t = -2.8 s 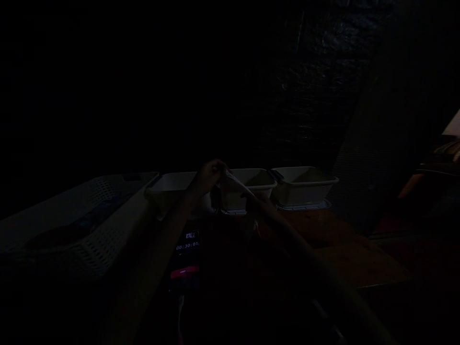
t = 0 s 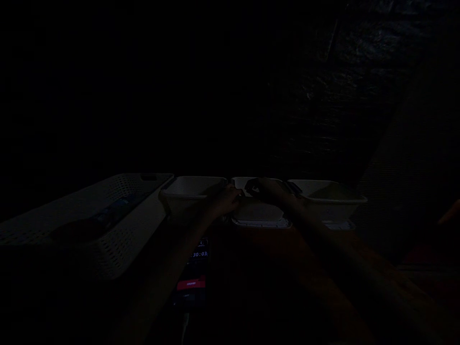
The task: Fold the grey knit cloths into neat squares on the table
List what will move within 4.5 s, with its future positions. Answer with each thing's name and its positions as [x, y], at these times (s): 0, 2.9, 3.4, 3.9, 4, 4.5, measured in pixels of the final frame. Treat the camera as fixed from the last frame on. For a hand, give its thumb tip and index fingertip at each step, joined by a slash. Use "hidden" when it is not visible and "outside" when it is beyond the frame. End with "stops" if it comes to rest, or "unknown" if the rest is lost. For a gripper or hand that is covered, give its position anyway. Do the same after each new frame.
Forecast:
blue-grey knit cloth: [115, 209] [141, 172] [238, 213] [245, 223] [249, 221] [244, 214]
left hand: [238, 201]/[244, 198] [128, 157]/[133, 156] [225, 203]/[234, 198] [232, 217]/[231, 203] [232, 218]/[231, 203] [241, 226]/[239, 208]
right hand: [251, 192]/[247, 189] [222, 234]/[220, 227] [241, 217]/[246, 192] [258, 211]/[256, 206] [256, 210]/[255, 204] [249, 210]/[248, 202]

